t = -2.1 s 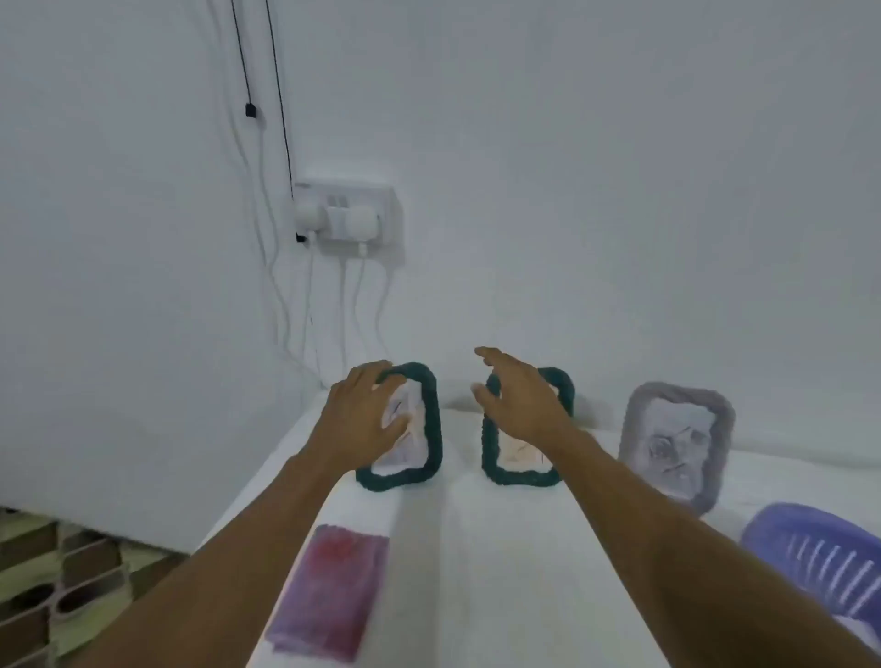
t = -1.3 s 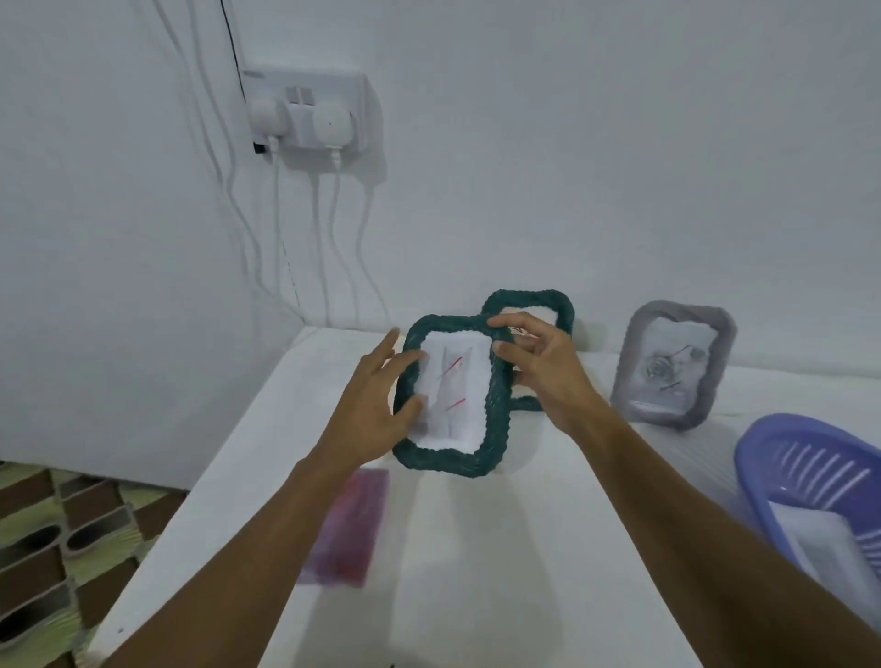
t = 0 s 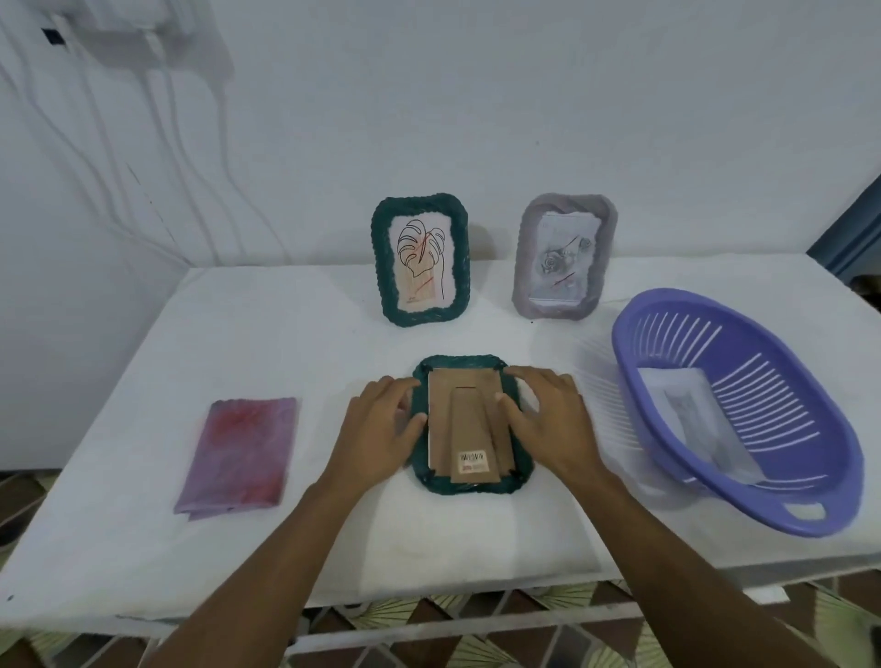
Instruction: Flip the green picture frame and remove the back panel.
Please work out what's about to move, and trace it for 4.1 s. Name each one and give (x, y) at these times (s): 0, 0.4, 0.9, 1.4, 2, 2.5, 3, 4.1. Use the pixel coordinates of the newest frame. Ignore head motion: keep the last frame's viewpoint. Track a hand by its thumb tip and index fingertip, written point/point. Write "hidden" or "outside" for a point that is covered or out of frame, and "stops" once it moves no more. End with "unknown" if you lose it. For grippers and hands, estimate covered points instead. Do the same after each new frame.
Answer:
brown cardboard back panel: (469, 424) (469, 424) (469, 424) (469, 424) (469, 424) (469, 424) (465, 415) (428, 397)
left hand: (422, 414)/(423, 388) (435, 363)/(433, 353) (438, 364)/(424, 335) (439, 493)/(438, 462) (431, 484)/(435, 465) (436, 488)/(437, 472) (492, 438)/(466, 397) (431, 398)/(401, 359)
right hand: (501, 391)/(506, 371) (495, 367)/(496, 345) (492, 361)/(496, 342) (518, 491)/(515, 460) (508, 488)/(504, 462) (509, 493)/(503, 472) (511, 416)/(501, 397) (500, 415)/(492, 394)

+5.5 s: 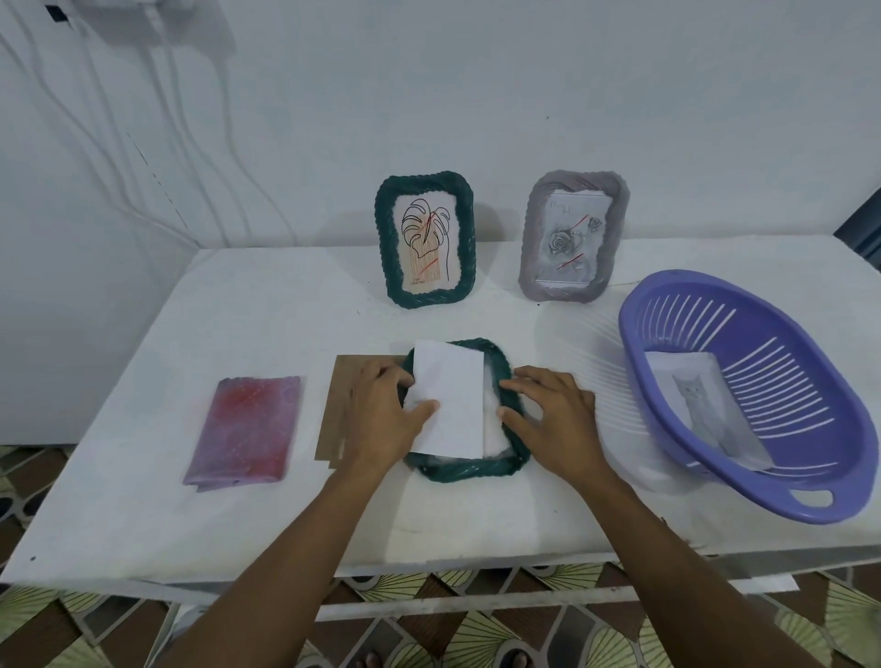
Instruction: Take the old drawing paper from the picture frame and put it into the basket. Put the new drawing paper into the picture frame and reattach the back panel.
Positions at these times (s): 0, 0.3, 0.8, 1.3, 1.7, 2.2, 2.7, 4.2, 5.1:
old white drawing paper: (449, 399) (447, 385) (577, 390) (627, 413) (619, 411) stops
cat drawing paper: (703, 408) (703, 408) (708, 413) (713, 419) (718, 424) (706, 416) (714, 406) (471, 413) (467, 413)
left hand: (437, 400)/(412, 390) (427, 373)/(417, 366) (550, 389)/(555, 365) (610, 415)/(594, 376) (603, 392)/(595, 370) (650, 369)/(635, 336) (648, 369)/(634, 336) (437, 410)/(428, 381) (443, 413)/(426, 377)
right hand: (501, 410)/(502, 383) (517, 393)/(512, 370) (641, 386)/(632, 370) (643, 376)/(636, 359) (662, 359)/(657, 339) (644, 389)/(659, 350) (689, 369)/(676, 342) (490, 392)/(490, 368) (489, 391)/(491, 361)

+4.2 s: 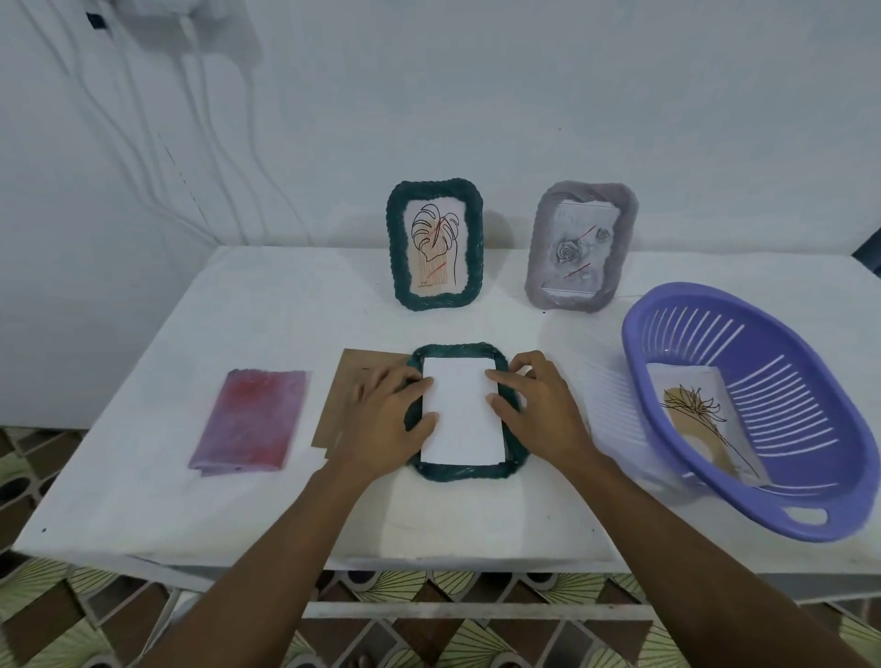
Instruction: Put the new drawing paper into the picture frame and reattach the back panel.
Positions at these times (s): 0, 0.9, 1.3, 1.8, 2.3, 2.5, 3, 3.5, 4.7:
brown cardboard back panel: (354, 395) (354, 395) (354, 395) (368, 384) (460, 376) (467, 395) (465, 405) (465, 408) (456, 406)
cat drawing paper: (463, 410) (455, 407) (453, 408) (457, 434) (457, 434) hidden hidden hidden hidden
left hand: (436, 410)/(429, 382) (441, 413)/(428, 378) (421, 392)/(405, 361) (381, 381)/(349, 372) (461, 356)/(439, 345) (430, 386)/(431, 356) (436, 398)/(432, 364) (431, 398)/(428, 370) (420, 357)/(420, 342)
right hand: (490, 395)/(491, 372) (488, 395)/(493, 365) (486, 395)/(493, 366) (492, 384)/(498, 357) (492, 358)/(490, 337) (500, 372)/(496, 348) (496, 380)/(492, 355) (494, 384)/(486, 365) (485, 358)/(485, 343)

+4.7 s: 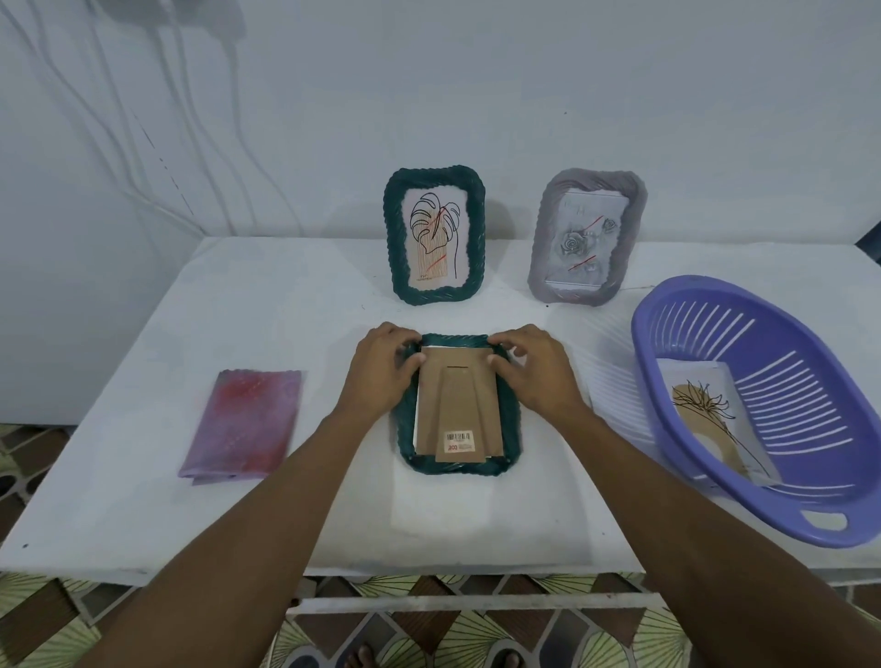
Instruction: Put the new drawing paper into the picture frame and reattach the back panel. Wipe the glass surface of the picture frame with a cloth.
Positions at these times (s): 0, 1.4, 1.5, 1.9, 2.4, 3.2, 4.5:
green picture frame: (458, 404) (455, 403) (457, 405) (457, 400) (440, 401) (364, 355) (434, 406)
brown cardboard back panel: (458, 404) (455, 406) (457, 407) (457, 402) (440, 401) hidden hidden
left hand: (421, 354)/(421, 339) (423, 457)/(425, 417) (424, 460)/(426, 418) (427, 450)/(422, 418) (426, 420)/(426, 383) (355, 353)/(357, 323) (305, 416)/(291, 381)
right hand: (489, 355)/(489, 339) (497, 457)/(491, 416) (497, 460)/(489, 417) (492, 450)/(492, 417) (507, 416)/(506, 384) (466, 403)/(458, 373) (474, 406)/(477, 380)

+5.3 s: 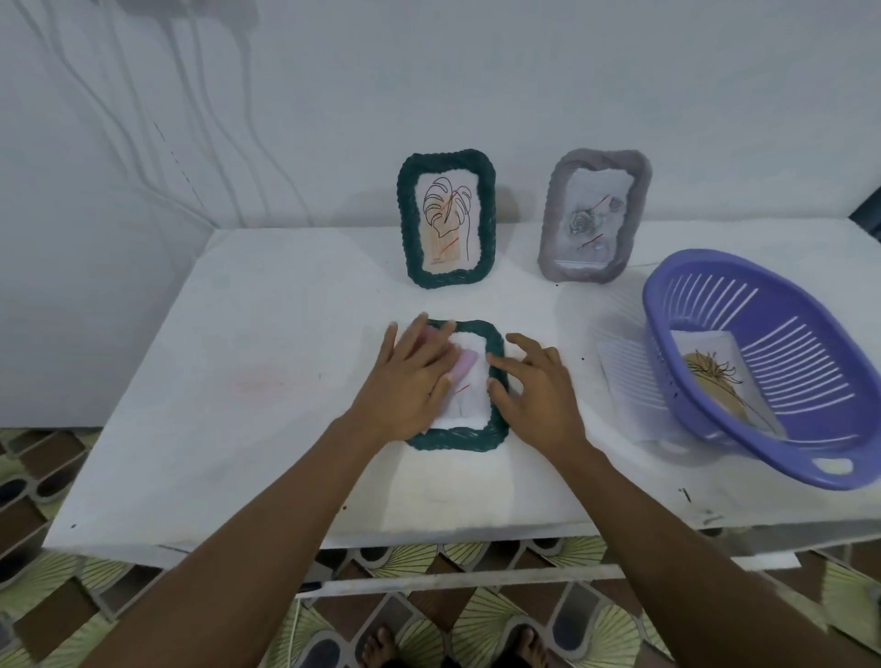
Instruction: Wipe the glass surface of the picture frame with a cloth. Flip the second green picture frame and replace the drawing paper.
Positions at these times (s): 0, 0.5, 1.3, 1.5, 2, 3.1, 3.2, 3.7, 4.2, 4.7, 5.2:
green picture frame: (458, 384) (457, 384) (456, 384) (454, 383) (456, 384) (456, 384) (456, 385) (450, 387) (419, 357) (361, 261) (308, 222)
cat drawing paper: (464, 384) (464, 384) (464, 384) (464, 384) (464, 384) (464, 384) (464, 384) (464, 384) (422, 354) (366, 264) (314, 229)
folded pink-purple cloth: (434, 361) (438, 348) (418, 391) (426, 364) (410, 374) (254, 400) (241, 405) (233, 415) stops
left hand: (447, 372)/(457, 352) (451, 358)/(456, 347) (423, 415)/(447, 397) (433, 371)/(441, 354) (417, 390)/(441, 360) (278, 409)/(272, 380) (265, 415)/(257, 382) (396, 389)/(385, 360) (383, 362)/(383, 311) (326, 279)/(330, 227) (270, 250)/(283, 201)
right hand: (492, 380)/(491, 358) (492, 380)/(493, 359) (493, 379)/(493, 358) (491, 381)/(491, 360) (491, 381)/(493, 359) (494, 383)/(496, 359) (495, 384)/(495, 359) (479, 388)/(479, 358) (466, 336)/(460, 301) (405, 244)/(396, 209) (348, 217)/(335, 184)

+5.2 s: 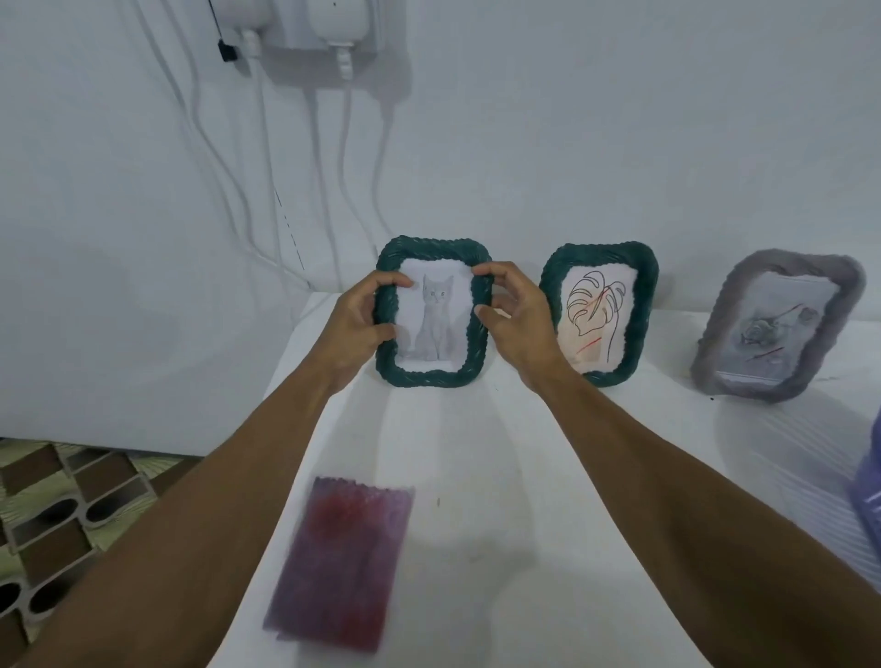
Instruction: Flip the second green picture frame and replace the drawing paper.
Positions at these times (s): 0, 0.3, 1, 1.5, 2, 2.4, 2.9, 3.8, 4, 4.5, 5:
green picture frame with leaf drawing: (597, 313) (597, 313) (589, 318) (593, 335) (628, 409) (641, 416) (626, 504) (612, 523) (610, 524) (605, 517) (617, 517)
left hand: (389, 342)/(412, 291) (388, 351)/(408, 306) (507, 353)/(507, 316) (553, 381)/(564, 338) (697, 518)/(700, 429) (654, 519)/(659, 436) (614, 610)/(583, 494) (581, 460)/(569, 414) (582, 455)/(564, 409) (578, 439)/(558, 377) (583, 547)/(579, 510)
right hand: (481, 312)/(474, 276) (475, 315)/(464, 280) (616, 301)/(617, 274) (668, 312)/(661, 278) (682, 368)/(677, 338) (700, 429)/(683, 393) (685, 559)/(684, 502) (675, 469)/(672, 434) (663, 465)/(666, 429) (657, 445)/(665, 416) (699, 553)/(693, 526)

